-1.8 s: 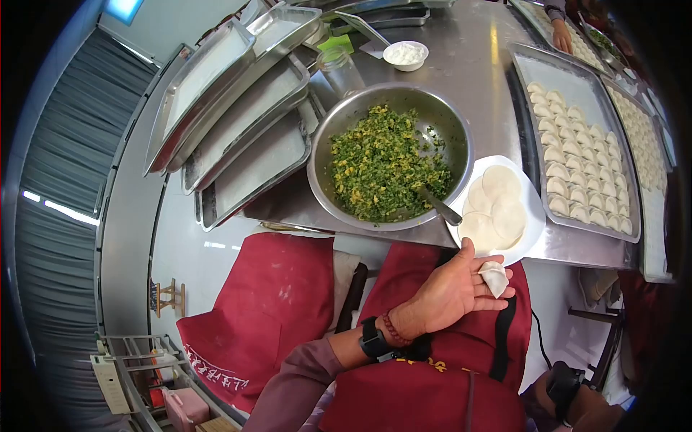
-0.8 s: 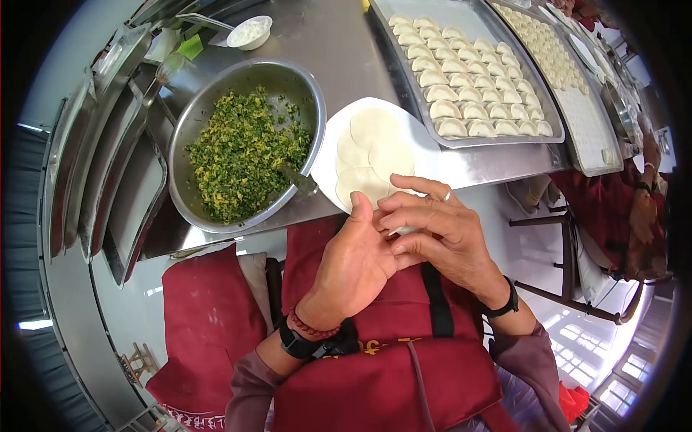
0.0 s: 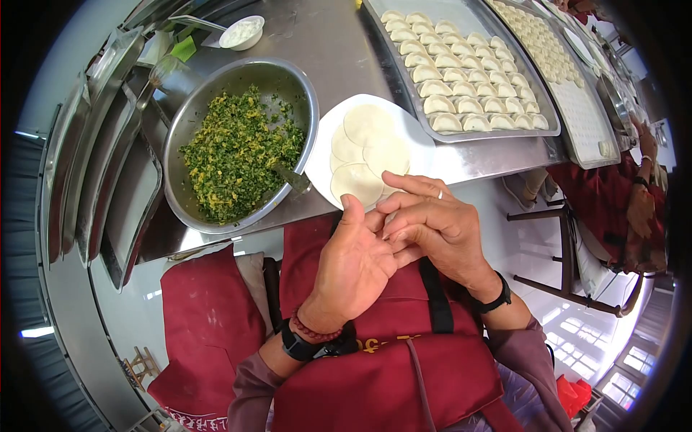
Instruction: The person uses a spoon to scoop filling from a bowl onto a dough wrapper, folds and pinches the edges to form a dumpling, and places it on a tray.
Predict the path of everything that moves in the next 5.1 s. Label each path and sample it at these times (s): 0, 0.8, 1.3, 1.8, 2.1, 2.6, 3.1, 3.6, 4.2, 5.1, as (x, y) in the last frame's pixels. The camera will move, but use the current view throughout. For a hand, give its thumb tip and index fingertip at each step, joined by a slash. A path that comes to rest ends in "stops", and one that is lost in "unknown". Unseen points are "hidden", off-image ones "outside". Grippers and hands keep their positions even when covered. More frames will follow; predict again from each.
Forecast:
white crescent dumpling: (394, 226) (398, 225) (395, 227) (398, 227) (397, 228) (398, 229) (399, 233) (400, 232) (469, 98) (467, 28)
left hand: (341, 192)/(412, 193) (338, 195)/(403, 191) (356, 203)/(393, 190) (358, 207)/(395, 188) (361, 206)/(399, 189) (357, 204)/(397, 191) (362, 204)/(408, 201) (360, 199)/(412, 203) (309, 213)/(347, 226) (289, 241)/(311, 251)
right hand: (394, 236)/(386, 221) (400, 227)/(395, 217) (402, 244)/(393, 216) (404, 246)/(397, 212) (399, 240)/(395, 229) (399, 247)/(392, 233) (402, 252)/(397, 243) (410, 240)/(403, 236) (479, 87)/(470, 85) (466, 23)/(463, 23)

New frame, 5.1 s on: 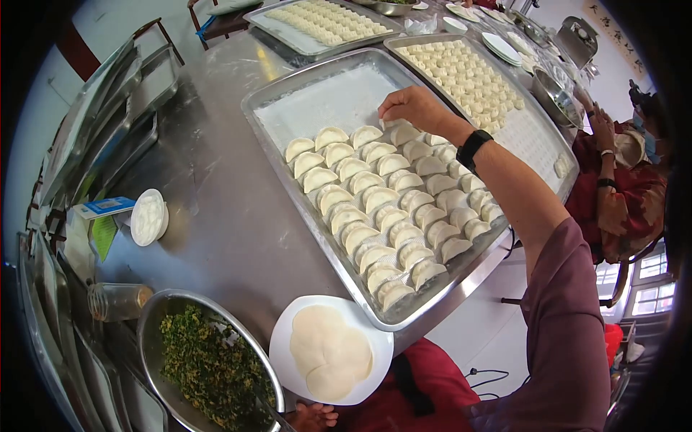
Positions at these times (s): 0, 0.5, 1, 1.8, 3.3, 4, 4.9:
round dough wrapper: (318, 327) (318, 327) (318, 327) (317, 323) (309, 431) outside outside
metal spoon: (272, 414) (272, 414) (272, 414) (272, 414) (272, 414) (248, 415) (225, 392)
left hand: (290, 409)/(311, 409) (296, 401)/(314, 402) (299, 403)/(319, 400) (314, 424)/(332, 415) outside/(302, 422) outside outside
right hand: (387, 118)/(383, 117) (385, 120)/(379, 117) (386, 251)/(373, 242) (328, 304)/(333, 299) (322, 419)/(314, 409) (257, 424)/(255, 413) (212, 398)/(216, 384)

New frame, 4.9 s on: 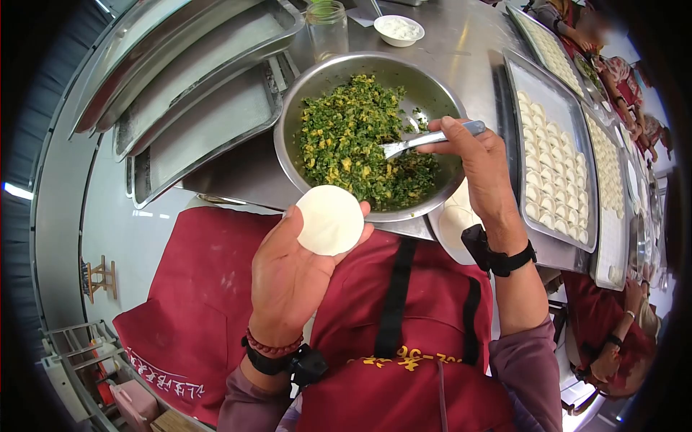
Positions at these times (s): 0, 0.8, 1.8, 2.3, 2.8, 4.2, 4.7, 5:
round dough wrapper: (329, 220) (351, 183) (363, 189) (349, 206) (412, 265) (460, 271) (477, 260) (482, 257)
metal spoon: (426, 139) (390, 208) (402, 225) (444, 204) (424, 204) stops
left hand: (290, 203)/(334, 193) (310, 159)/(349, 146) (330, 161)/(365, 143) (310, 186)/(356, 175) (371, 223)/(424, 237) (476, 277)/(477, 252) (480, 270)/(485, 242) (485, 270)/(489, 236)
right hand: (447, 119)/(432, 126) (401, 264)/(404, 239) (421, 283)/(420, 263) (455, 244)/(460, 224) (432, 226)/(436, 200) (472, 263)/(471, 256) (489, 271)/(485, 244) (496, 259)/(485, 245)

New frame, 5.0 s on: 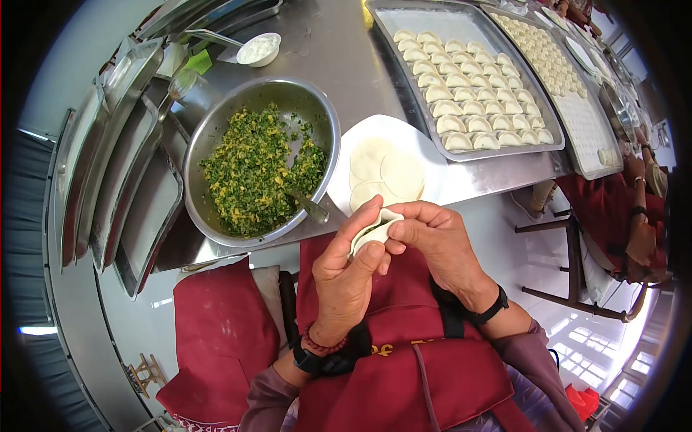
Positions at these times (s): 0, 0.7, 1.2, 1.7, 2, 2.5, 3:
round dough wrapper: (375, 230) (383, 220) (388, 228) (400, 237) (401, 244) (395, 251) (397, 256)
left hand: (377, 244)/(376, 204) (396, 227)/(389, 187) (404, 236)/(392, 190) (409, 252)/(409, 205) (413, 250)/(410, 206) (366, 223)/(407, 216) (361, 214)/(412, 220)
right hand: (395, 224)/(381, 214) (409, 209)/(406, 199) (414, 215)/(404, 211) (411, 231)/(406, 218) (416, 245)/(408, 241) (410, 249)/(406, 235) (407, 253)/(403, 244)

